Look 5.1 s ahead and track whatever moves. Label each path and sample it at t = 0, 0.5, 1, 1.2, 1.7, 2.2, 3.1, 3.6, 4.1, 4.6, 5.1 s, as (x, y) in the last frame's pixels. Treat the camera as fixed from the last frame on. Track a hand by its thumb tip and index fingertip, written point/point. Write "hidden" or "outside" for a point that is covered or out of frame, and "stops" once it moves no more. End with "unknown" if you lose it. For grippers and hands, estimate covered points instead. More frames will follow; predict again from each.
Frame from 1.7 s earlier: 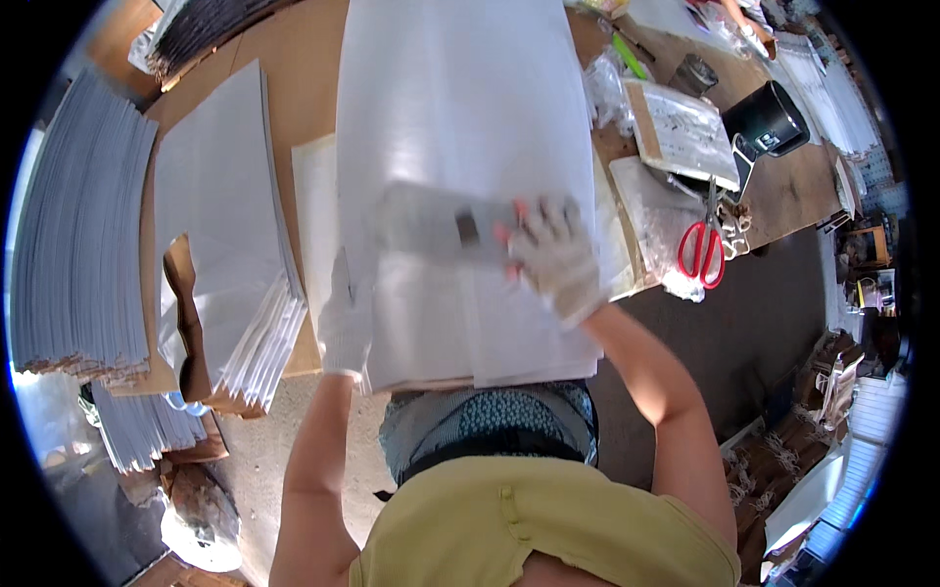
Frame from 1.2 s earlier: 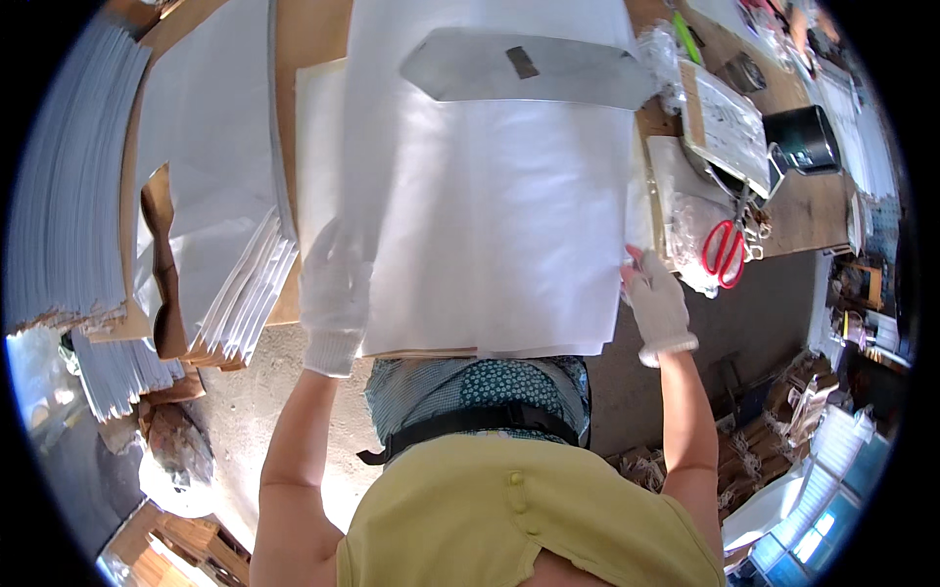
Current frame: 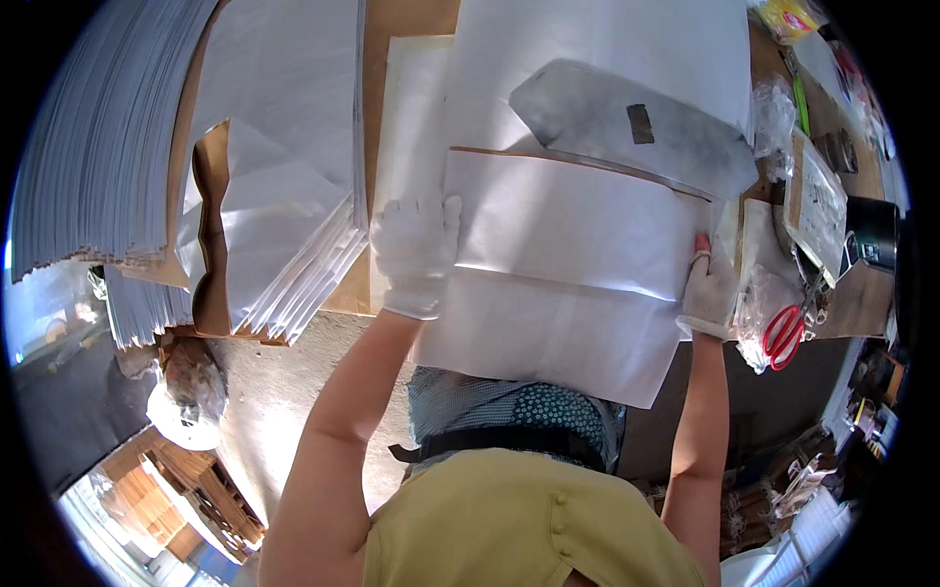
white paper bag with brown lining: (587, 161) (587, 166) (604, 137) (609, 117) (625, 200) (600, 195) (581, 217) (581, 224) (582, 219) (571, 207) (577, 222)
left hand: (451, 198)/(436, 196) (546, 222)/(533, 191) (548, 273)/(569, 221) (561, 206)/(569, 145) (559, 347)/(580, 327) (632, 302)/(636, 286) (628, 213)/(613, 207) (635, 203)/(607, 214) (485, 214)/(491, 174) (384, 152)/(450, 152) (497, 225)/(488, 173)
right hand: (699, 241)/(702, 234) (575, 217)/(599, 179) (696, 243)/(726, 213) (710, 218)/(737, 202) (675, 283)/(678, 265) (697, 300)/(693, 288) (623, 317)/(648, 277) (589, 311)/(617, 266) (597, 277)/(630, 217) (497, 270)/(486, 239) (569, 268)/(558, 217)

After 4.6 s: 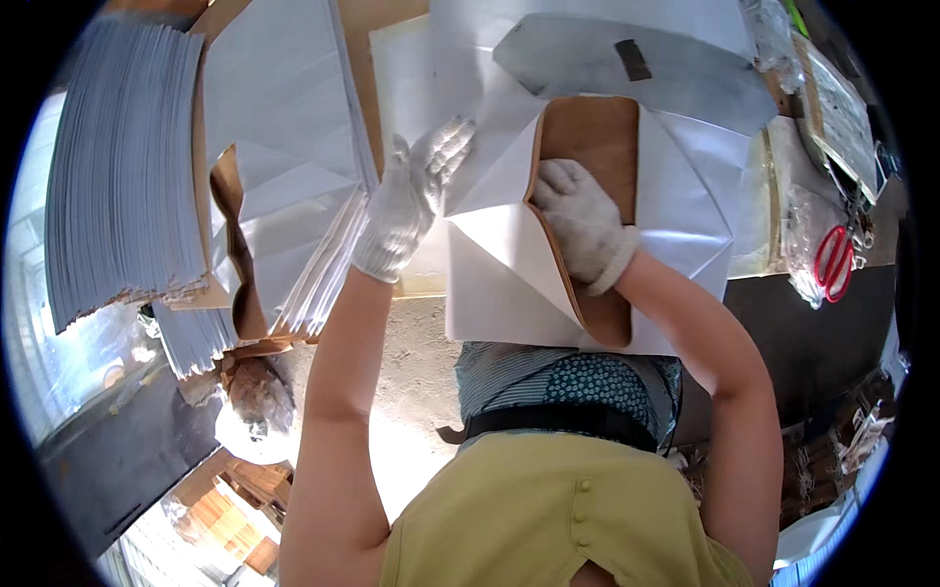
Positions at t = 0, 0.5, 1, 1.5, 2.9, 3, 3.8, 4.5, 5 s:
flat metal template plate: (636, 65) (636, 65) (636, 65) (641, 70) (584, 217) (591, 218) stops
white paper bag with brown lining: (587, 154) (595, 166) (599, 165) (609, 100) (590, 161) (590, 161) (600, 156) (594, 145) (596, 149)
left hand: (386, 134)/(457, 123) (512, 182)/(496, 135) (550, 177)/(512, 121) (563, 214)/(539, 148) (517, 267)/(525, 256) (522, 266)/(529, 256) (548, 195)/(528, 117) (572, 257)/(581, 235) (578, 209)/(577, 177)
right hand: (525, 230)/(509, 201) (594, 214)/(571, 162) (596, 349)/(568, 325) (743, 113)/(764, 95) (696, 200)/(695, 171) (694, 206)/(693, 177) (676, 229)/(682, 153) (666, 231)/(659, 196) (601, 198)/(593, 155)

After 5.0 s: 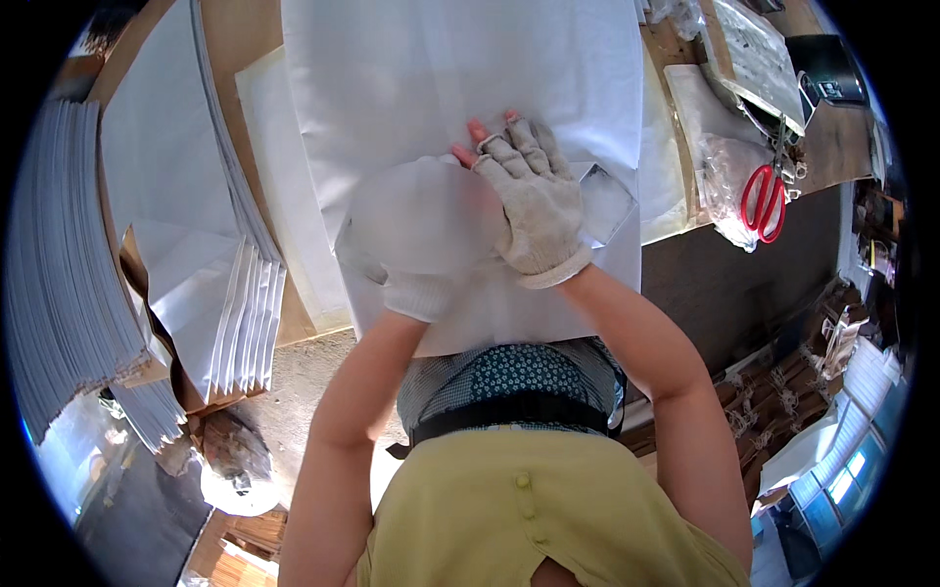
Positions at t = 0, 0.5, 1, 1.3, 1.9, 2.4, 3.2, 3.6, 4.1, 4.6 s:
flat metal template plate: (488, 220) (473, 210) (550, 48) (523, 68) (512, 61) stops
white paper bag with brown lining: (477, 139) (457, 104) (234, 147) (180, 195) (168, 205) stops
white paper bag with brown lining: hidden hidden (452, 120) (452, 120) (478, 111) (478, 97) (472, 109) (469, 114) (452, 49) (455, 100)
left hand: (465, 209)/(456, 176) (333, 270)/(339, 250) (132, 302)/(137, 294) (133, 326)/(138, 324) (354, 282)/(366, 269) (350, 222)/(353, 243) (421, 195)/(416, 171) (408, 185)/(391, 162) (405, 148)/(405, 104) (486, 292)/(496, 269)
right hand: (484, 193)/(468, 150) (606, 216)/(606, 157) (690, 97)/(693, 74) (659, 189)/(665, 150) (640, 317)/(630, 290) (740, 201)/(725, 163) (626, 138)/(637, 129) (480, 167)/(480, 118) (574, 131)/(584, 98) (593, 186)/(593, 167)

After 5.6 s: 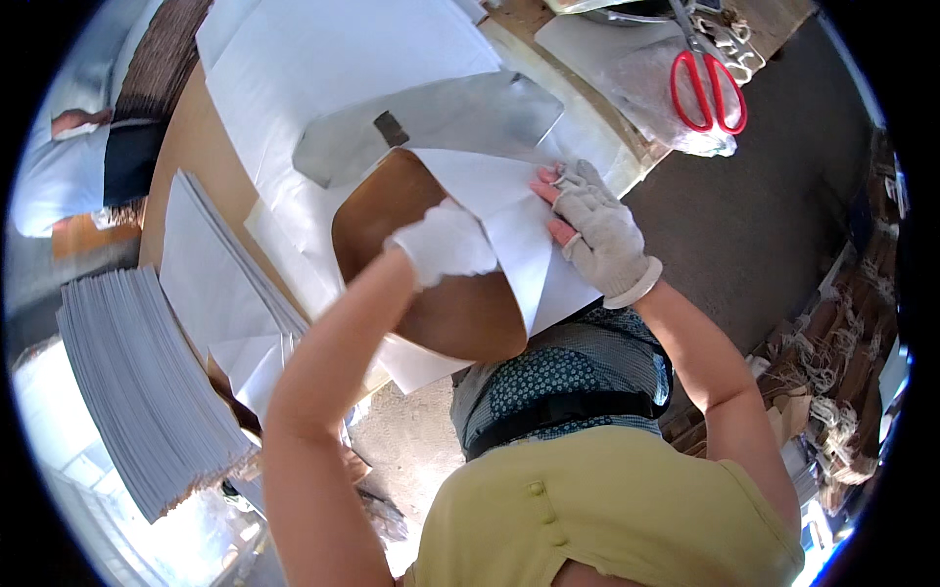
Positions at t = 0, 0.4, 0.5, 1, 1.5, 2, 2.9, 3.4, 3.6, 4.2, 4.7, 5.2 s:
flat metal template plate: (419, 123) (419, 123) (419, 123) (419, 123) (419, 123) (419, 123) (419, 123) (447, 70) (508, 171) (445, 259) (446, 255) (437, 231)
white paper bag with brown lining: (419, 198) (421, 207) (424, 204) (412, 210) (424, 212) (410, 180) (419, 194) (393, 183) (397, 192) (416, 215) (420, 213) (426, 210)
left hand: (500, 248)/(490, 227) (449, 178)/(449, 189) (449, 179)/(446, 184) (334, 238)/(342, 206) (319, 273)/(333, 245) (389, 269)/(355, 240) (410, 215)/(354, 195) (423, 300)/(372, 274) (414, 315)/(373, 290) (396, 331)/(383, 323) (439, 319)/(432, 311) (420, 289)/(393, 268)
right hand: (551, 223)/(540, 182) (543, 239)/(529, 198) (545, 259)/(521, 223) (502, 242)/(483, 172) (463, 220)/(428, 157) (446, 213)/(410, 164) (524, 322)/(472, 317) (592, 45)/(588, 28) (633, 101)/(616, 78) (561, 172)/(552, 142) (548, 192)/(526, 158) (549, 225)/(513, 179)

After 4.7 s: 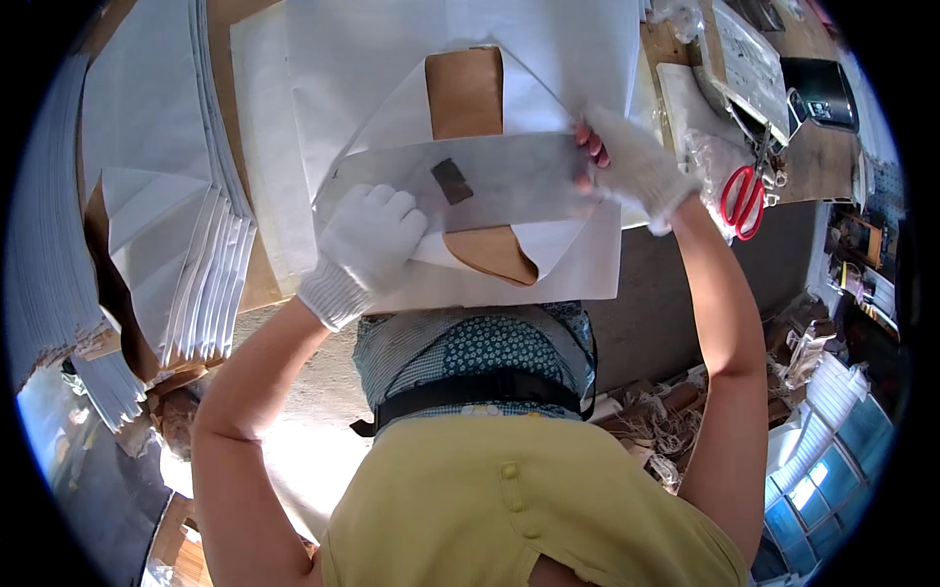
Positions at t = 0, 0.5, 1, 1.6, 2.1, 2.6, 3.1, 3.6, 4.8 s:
flat metal template plate: (464, 181) (471, 152) (471, 152) hidden hidden (467, 146) (505, 34) (481, 39) (481, 39)
white paper bag with brown lining: (470, 125) (466, 125) (461, 113) (470, 72) (477, 4) (451, 16) (122, 141) (140, 163) (140, 163)
white paper bag with brown lining: hidden hidden hidden hidden hidden hidden (464, 50) (473, 72) (474, 75)
left hand: (409, 241)/(409, 230) (411, 200)/(397, 161) (430, 173)/(424, 146) (432, 204)/(426, 163) (387, 178)/(375, 141) (307, 159)/(325, 156) (65, 293)/(78, 287) (155, 273)/(131, 256) (338, 158)/(325, 181)
right hand: (586, 184)/(584, 145) (566, 210)/(562, 153) (563, 197)/(560, 128) (476, 191)/(457, 144) (522, 162)/(517, 121) (587, 149)/(595, 127) (662, 110)/(666, 82) (620, 291)/(615, 266) (625, 117)/(619, 121)

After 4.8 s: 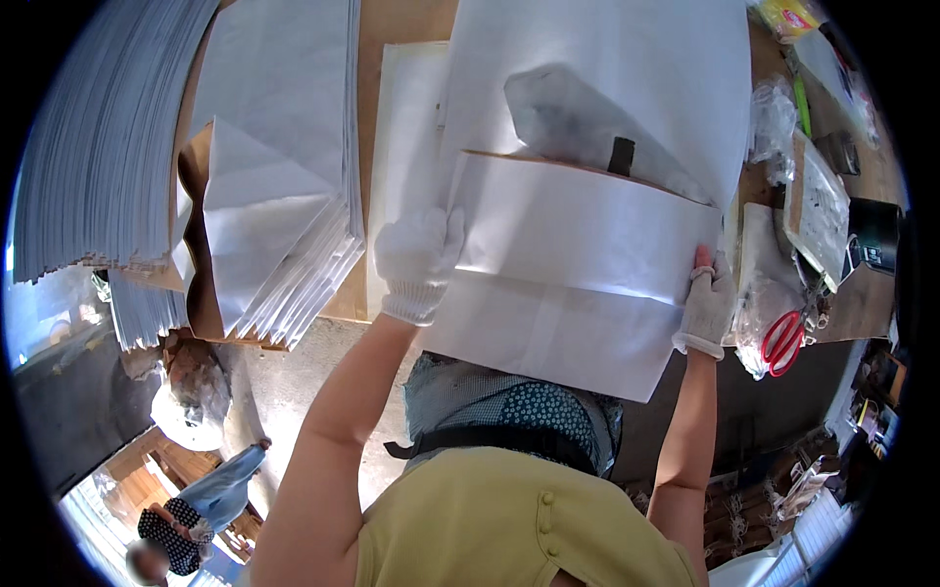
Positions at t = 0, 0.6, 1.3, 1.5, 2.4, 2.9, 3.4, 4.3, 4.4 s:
white paper bag with brown lining: (590, 169) (580, 175) (569, 164) (584, 150) (562, 188) (591, 166) (584, 168) (581, 145) (583, 142)
left hand: (458, 212)/(440, 228) (528, 236)/(528, 203) (527, 239)/(526, 197) (538, 274)/(553, 213) (430, 265)/(445, 259) (454, 207)/(428, 236) (515, 217)/(510, 186) (542, 258)/(556, 203) (553, 246)/(566, 189)
right hand: (708, 247)/(701, 247) (679, 230)/(697, 221) (649, 238)/(687, 204) (695, 258)/(727, 239) (588, 278)/(573, 264) (734, 293)/(714, 261) (698, 251)/(697, 252) (685, 248)/(715, 213) (689, 245)/(717, 214)

